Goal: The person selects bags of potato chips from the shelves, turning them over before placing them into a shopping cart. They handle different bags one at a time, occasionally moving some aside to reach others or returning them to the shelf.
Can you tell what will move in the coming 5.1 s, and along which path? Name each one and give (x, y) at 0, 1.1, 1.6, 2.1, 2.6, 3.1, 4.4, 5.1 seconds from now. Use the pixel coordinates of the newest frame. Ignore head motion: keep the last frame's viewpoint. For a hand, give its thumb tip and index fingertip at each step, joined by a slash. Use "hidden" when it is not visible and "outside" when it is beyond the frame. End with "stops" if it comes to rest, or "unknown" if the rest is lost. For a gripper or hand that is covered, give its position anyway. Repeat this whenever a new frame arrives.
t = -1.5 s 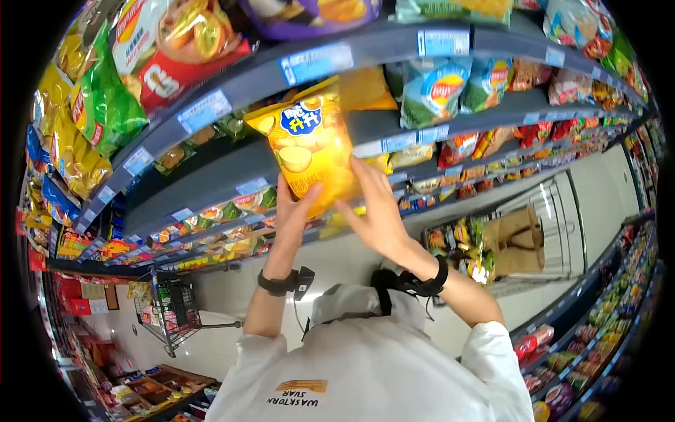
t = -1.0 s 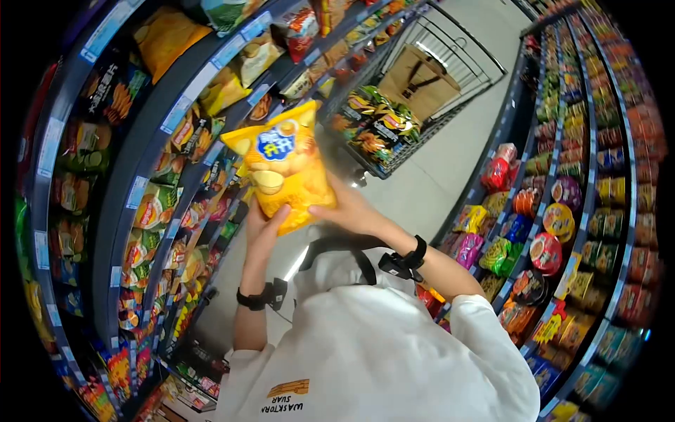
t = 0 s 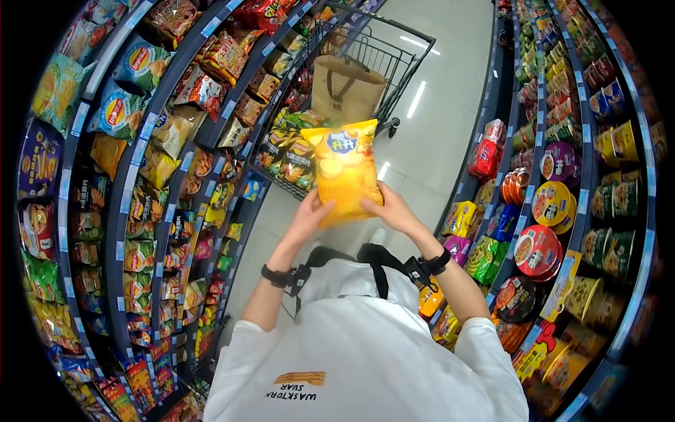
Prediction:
yellow chip bag: (344, 172) (345, 135) (342, 126) (348, 125) stops
light blue Lay's chip bag: (116, 110) (116, 110) (116, 110) (116, 110) (116, 110) (116, 110) (134, 127) (256, 146)
left hand: (333, 202)/(330, 186) (334, 110)/(329, 120) (331, 111)/(326, 112) (320, 180)/(317, 175) (271, 284)/(271, 282) (232, 277)/(230, 273) (125, 145)/(111, 146) (207, 170)/(209, 153)
right hand: (361, 201)/(365, 183) (342, 122)/(343, 124) (351, 126)/(346, 122) (340, 174)/(334, 174) (278, 268)/(277, 269) (244, 233)/(242, 233) (127, 134)/(122, 111) (230, 175)/(249, 159)

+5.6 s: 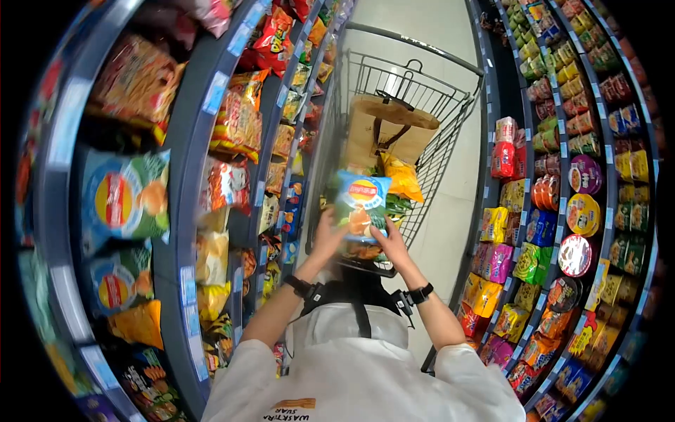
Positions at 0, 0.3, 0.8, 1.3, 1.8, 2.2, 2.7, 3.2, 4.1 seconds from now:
light blue Lay's chip bag: (362, 204) (353, 185) (353, 181) (366, 167) stops
shopping cart with brown paper bag: (385, 158) (385, 158) (385, 158) (386, 154) (382, 162) (382, 166) (386, 164) (408, 186) (409, 210)
left hand: (346, 225)/(334, 209) (345, 183)/(332, 177) (347, 181)/(338, 173) (320, 228)/(318, 224) (327, 265)/(320, 256) (331, 311)/(328, 304) (349, 347)/(346, 342) (391, 334)/(387, 330) (385, 371)/(382, 367)
right hand: (372, 228)/(379, 216) (363, 186)/(373, 180) (366, 188)/(376, 172) (411, 225)/(412, 220) (415, 242)/(416, 221) (425, 240)/(423, 219) (416, 252)/(418, 244) (429, 272)/(429, 269) (438, 279)/(437, 280)

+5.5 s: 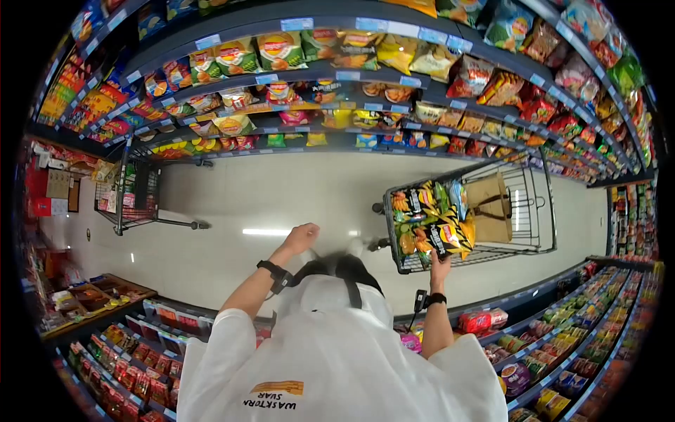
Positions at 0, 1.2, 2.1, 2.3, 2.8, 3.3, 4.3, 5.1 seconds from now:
black and yellow Lay's chip bag: (439, 241) (308, 182) (308, 182) (324, 167) (376, 91) (378, 61) (380, 69) (392, 71)
left hand: (318, 233)/(318, 228) (269, 191)/(272, 180) (259, 213)/(260, 186) (277, 190)/(278, 162) (356, 97)/(359, 63) outside outside outside
right hand: (434, 247)/(440, 246) (307, 191)/(314, 195) (304, 213)/(306, 204) (313, 202)/(319, 177) (382, 104)/(389, 94) (397, 64)/(404, 58) (403, 74)/(409, 66) (409, 77)/(413, 72)

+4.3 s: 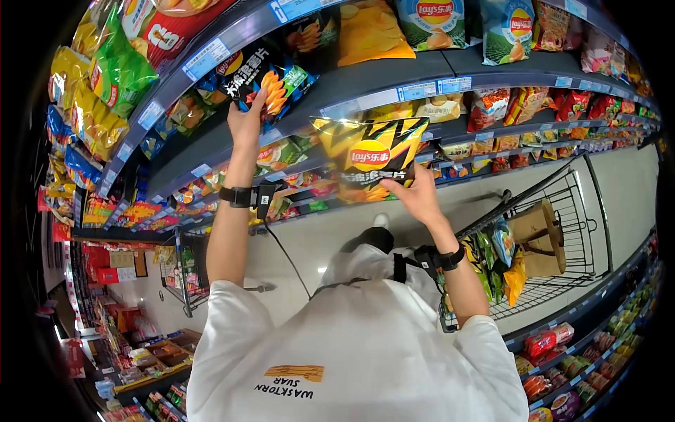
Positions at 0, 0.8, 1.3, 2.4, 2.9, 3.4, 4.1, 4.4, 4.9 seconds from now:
black and yellow Lay's chip bag: (369, 158) (383, 155) (381, 158) (418, 132) (426, 138) (440, 138) (293, 75) (294, 64) (294, 64)
black and blue Lay's chip bag: (262, 82) (256, 87) (255, 86) (299, 42) (298, 42) (302, 57) hidden hidden hidden
left hand: (263, 89)/(254, 92) (262, 98)/(251, 100) (261, 100)/(249, 101) (299, 52)/(279, 43) (300, 56)/(274, 48) (280, 78)/(269, 76) (289, 101)/(269, 86) (286, 80)/(277, 83) (289, 84)/(278, 78)
right hand: (383, 182)/(390, 162) (393, 180)/(399, 166) (389, 182)/(395, 167) (420, 157)/(428, 148) (428, 163)/(435, 155) (439, 162)/(448, 153) (308, 82)/(320, 59) (312, 63)/(340, 69) (326, 65)/(339, 60)

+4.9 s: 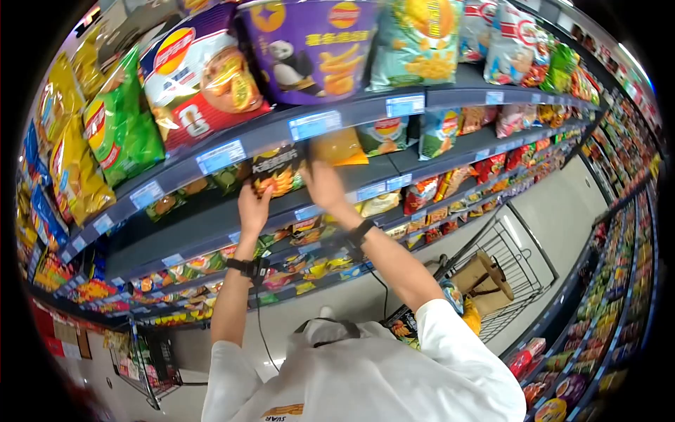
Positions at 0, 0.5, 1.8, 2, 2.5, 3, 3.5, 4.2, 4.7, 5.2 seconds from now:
black and yellow Lay's chip bag: hidden hidden hidden hidden (421, 321) (421, 321) (423, 319) (425, 320) (439, 355) (368, 385)
left hand: (271, 187)/(259, 179) (282, 242)/(279, 239) (280, 216)/(267, 192) (285, 220)/(275, 199) (390, 300)/(392, 297) (417, 357)/(417, 344) (417, 324)/(411, 317) (425, 324)/(413, 311) (446, 363)/(432, 349) (368, 402)/(355, 385)
right hand: (304, 172)/(313, 167) (353, 231)/(353, 220) (282, 209)/(286, 184) (298, 228)/(303, 205) (410, 336)/(415, 328) (443, 382)/(444, 377) (427, 350)/(430, 346) (424, 332)/(426, 330) (446, 365)/(445, 358) (381, 386)/(375, 373)

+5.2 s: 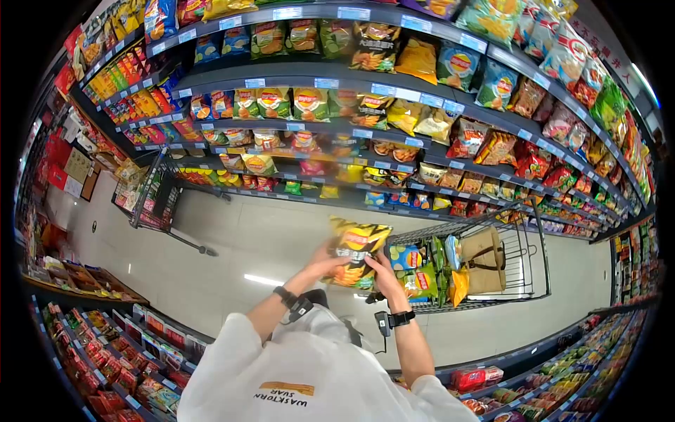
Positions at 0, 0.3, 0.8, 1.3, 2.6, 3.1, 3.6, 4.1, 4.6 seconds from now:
black and yellow Lay's chip bag: (355, 252) (323, 200) (354, 75) (377, 52) stops
left hand: (351, 257)/(347, 240) (315, 205)/(311, 189) (336, 81)/(337, 65) (366, 55)/(361, 44) (338, 96)/(338, 96) (360, 216)/(360, 220) (363, 300)/(363, 300) (375, 291)/(374, 291) (451, 276)/(452, 270)
right hand: (367, 258)/(366, 249) (334, 208)/(336, 199) (367, 85)/(372, 78) (388, 57)/(392, 53) (395, 103)/(409, 97) (376, 230)/(383, 230) (376, 316)/(380, 315) (401, 330)/(404, 327) (455, 301)/(462, 302)

